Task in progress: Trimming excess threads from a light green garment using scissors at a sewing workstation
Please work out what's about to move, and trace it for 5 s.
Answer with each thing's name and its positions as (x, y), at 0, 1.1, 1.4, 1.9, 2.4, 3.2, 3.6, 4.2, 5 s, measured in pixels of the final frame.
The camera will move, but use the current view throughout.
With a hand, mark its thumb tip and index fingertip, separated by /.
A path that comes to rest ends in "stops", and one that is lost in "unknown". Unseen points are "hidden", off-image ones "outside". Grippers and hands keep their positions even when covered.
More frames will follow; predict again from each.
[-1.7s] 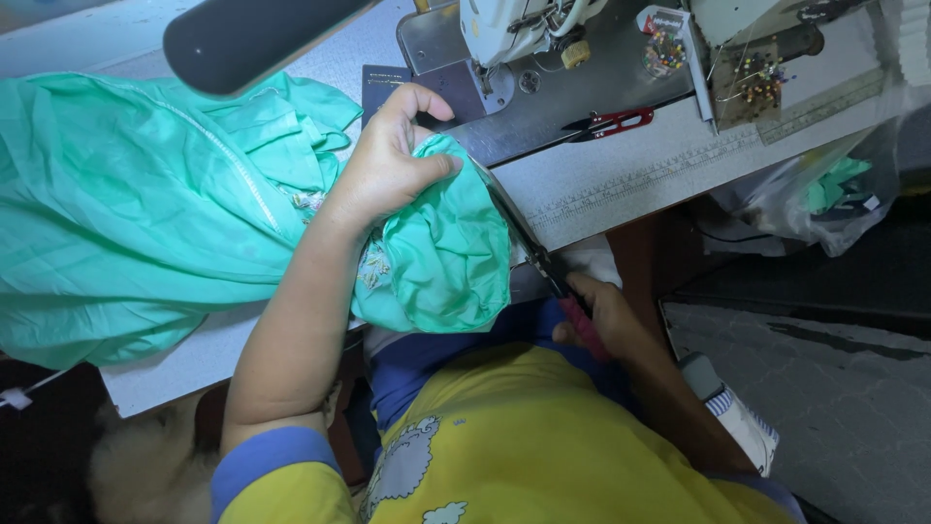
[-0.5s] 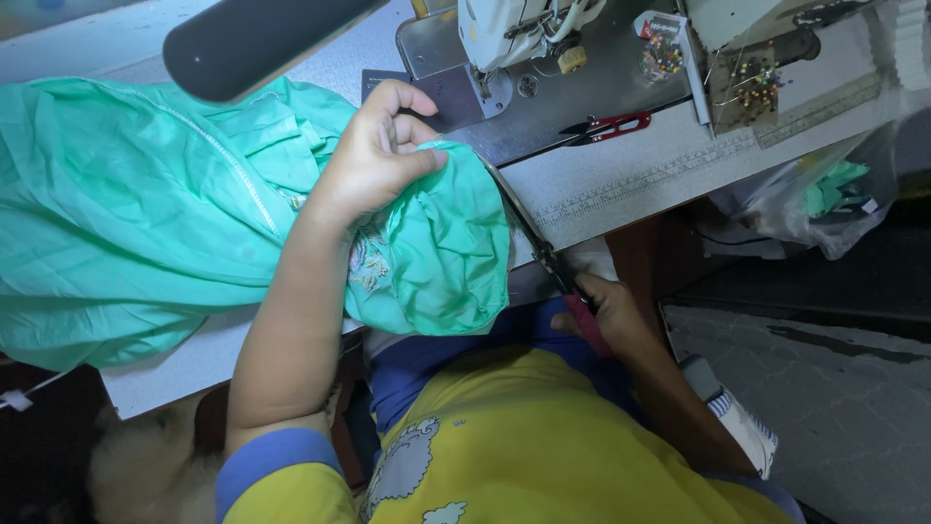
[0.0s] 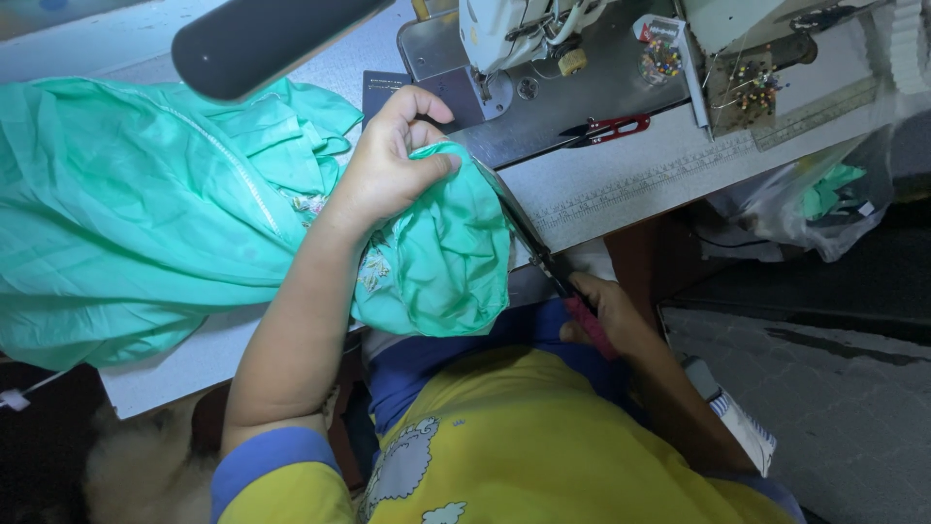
large scissors with pink and black handles: (550, 265) (541, 253) (555, 253) (569, 247) (558, 246) (555, 212) (551, 205) (556, 211) (582, 226)
left hand: (456, 160)/(446, 123) (453, 158)/(447, 128) (439, 179)/(438, 132) (418, 134)/(414, 157) (455, 146)/(414, 141) (448, 144)/(436, 109) (454, 146)/(442, 106) (449, 154)/(447, 117) (458, 161)/(466, 120)
right hand: (554, 334)/(567, 310) (545, 314)/(573, 301) (555, 308)/(587, 306) (569, 305)/(600, 304) (551, 318)/(576, 297) (569, 257)/(596, 261) (555, 264)/(598, 258) (554, 270)/(606, 269) (602, 263)/(633, 284)

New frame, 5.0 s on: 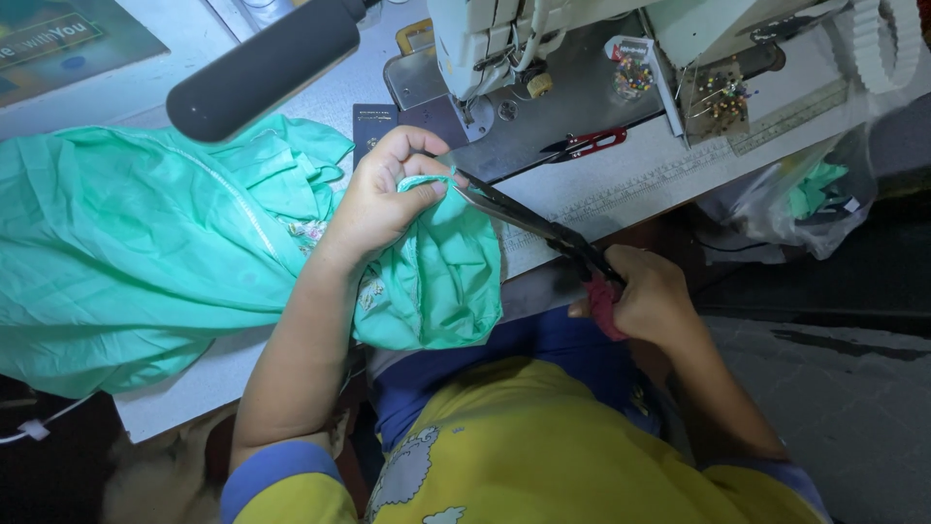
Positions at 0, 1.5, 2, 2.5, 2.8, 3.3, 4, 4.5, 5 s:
light green garment: (237, 250) (263, 255) (270, 252) (328, 236) (341, 232) (260, 236) (217, 240) (245, 250) (246, 256)
large scissors with pink and black handles: (564, 242) (571, 97) (573, 114) stops
thin green fabric scrap: hidden (483, 198) (477, 204) (742, 220) hidden hidden hidden hidden hidden
left hand: (443, 187)/(448, 150) (277, 173)/(291, 149) (290, 166)/(299, 142) (305, 162)/(310, 133) (309, 167)/(310, 142) (336, 91)/(328, 85) (266, 84)/(242, 100) (344, 134)/(339, 130) (406, 267)/(392, 264)
right hand: (586, 276)/(618, 295) (583, 128)/(596, 102) (516, 221)/(481, 213) (760, 216)/(752, 213) (854, 164)/(845, 149) (659, 184)/(652, 170) (516, 213)/(527, 213) (520, 298)/(527, 295) (534, 246)/(522, 229)

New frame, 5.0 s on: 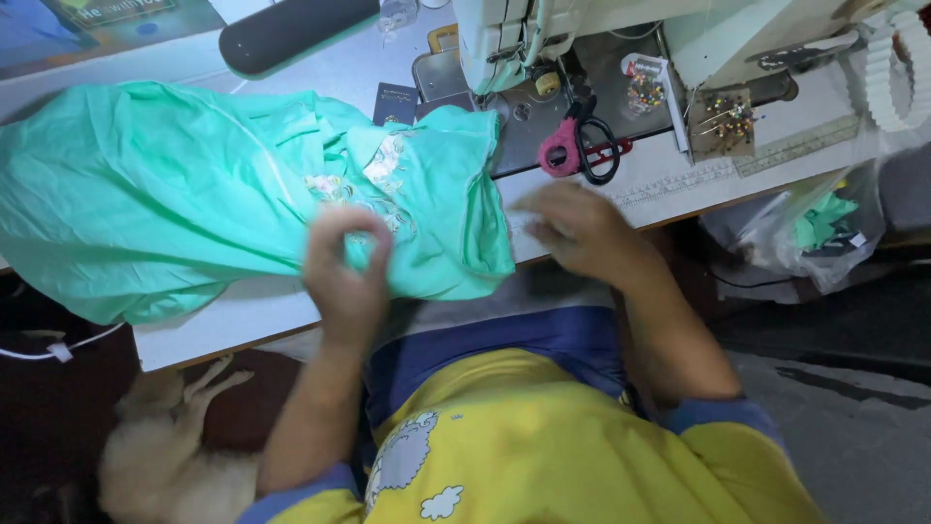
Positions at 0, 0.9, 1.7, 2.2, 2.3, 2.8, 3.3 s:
light green garment: (247, 196) (257, 202) (262, 199) (274, 201) (276, 199) (278, 194) (284, 195)
left hand: (394, 230)/(382, 226) (373, 91)/(373, 88) (403, 187)/(406, 184) (429, 115)/(423, 109) (436, 108)/(435, 108) (460, 96)/(455, 97) (451, 81)/(463, 75)
right hand: (520, 229)/(510, 211) (505, 230)/(503, 213) (462, 167)/(446, 162) (489, 178)/(482, 148) (497, 182)/(479, 159) (506, 169)/(488, 133) (504, 158)/(494, 119)

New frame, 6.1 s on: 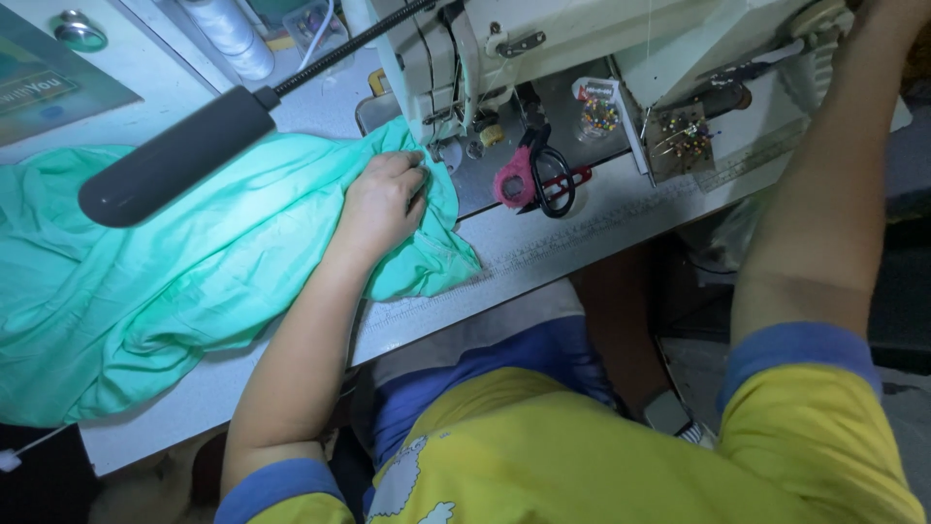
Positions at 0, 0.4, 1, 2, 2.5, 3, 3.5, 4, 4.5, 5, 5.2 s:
light green garment: (218, 262) (219, 268) (213, 287) (209, 307) (206, 316) (199, 307) (208, 282) (217, 277) (222, 277) (224, 269) (223, 263)
large scissors with pink and black handles: (534, 150) (534, 150) (531, 157) (531, 120) stops
small red thread snips: (561, 183) (561, 183) (561, 183) (561, 183) (561, 183) (584, 188) stops
left hand: (422, 191)/(425, 176) (419, 198)/(426, 189) (441, 309)/(425, 285) (430, 329)/(433, 326) (371, 302)/(391, 297) (399, 293)/(401, 287) (442, 239)/(444, 209) (435, 238)/(442, 207) (433, 235)/(445, 206) (429, 221)/(438, 194) (425, 213)/(431, 188)

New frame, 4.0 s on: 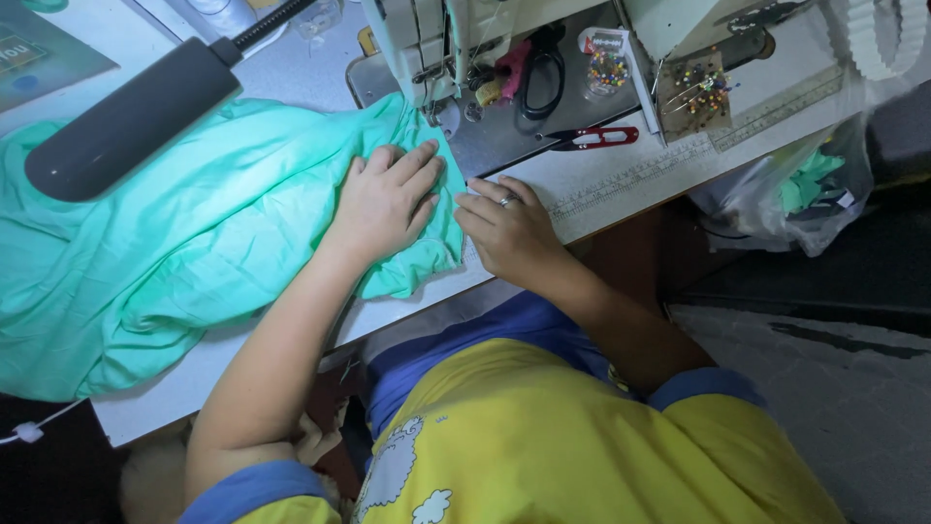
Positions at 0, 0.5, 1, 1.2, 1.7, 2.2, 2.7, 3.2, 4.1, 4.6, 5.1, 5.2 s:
light green garment: (211, 237) (216, 238) (217, 229) (216, 224) (213, 215) (205, 217) (202, 224) (201, 222) (195, 218) (191, 213) (184, 211) (179, 212)
left hand: (433, 195)/(440, 161) (431, 192)/(442, 161) (427, 177)/(435, 149) (422, 168)/(427, 142) (409, 143)/(407, 111) (417, 173)/(403, 154) (447, 243)/(432, 237) (434, 199)/(445, 178) (425, 174)/(427, 143) (414, 146)/(405, 109) (390, 144)/(374, 130) (384, 169)/(369, 155)
right hand: (468, 221)/(455, 215) (470, 223)/(460, 214) (466, 218)/(455, 200) (461, 217)/(451, 190) (456, 182)/(440, 158) (460, 167)/(443, 143) (461, 206)/(458, 211) (462, 209)/(453, 209) (456, 201)/(449, 182) (456, 163)/(445, 153) (460, 151)/(439, 135) (461, 151)/(439, 137)

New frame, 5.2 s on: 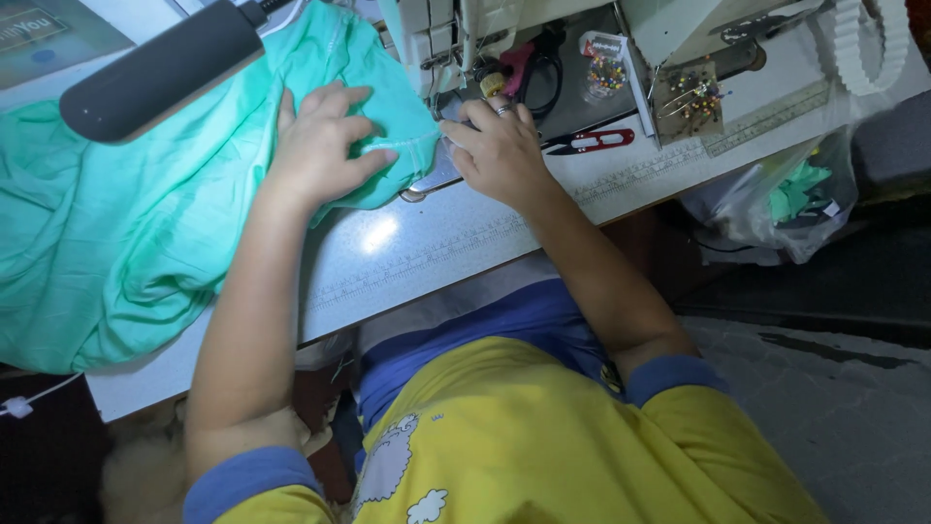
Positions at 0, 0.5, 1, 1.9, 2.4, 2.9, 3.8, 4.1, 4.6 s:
light green garment: (192, 186) (188, 198) (186, 203) (201, 203) (201, 203) (201, 204) (197, 203) stops
left hand: (391, 156)/(377, 143) (409, 190)/(403, 175) (374, 182)/(376, 166) (423, 209)/(413, 196) (439, 227)/(412, 223) (408, 192)/(433, 173) (429, 181)/(439, 151) (432, 181)/(441, 149) (426, 167)/(432, 139)
right hand: (466, 143)/(446, 129) (441, 166)/(433, 156) (441, 153)/(429, 141) (463, 196)/(461, 187) (458, 185)/(450, 182) (448, 195)/(447, 194) (448, 194)/(439, 195) (450, 191)/(444, 196) (446, 160)/(450, 172)

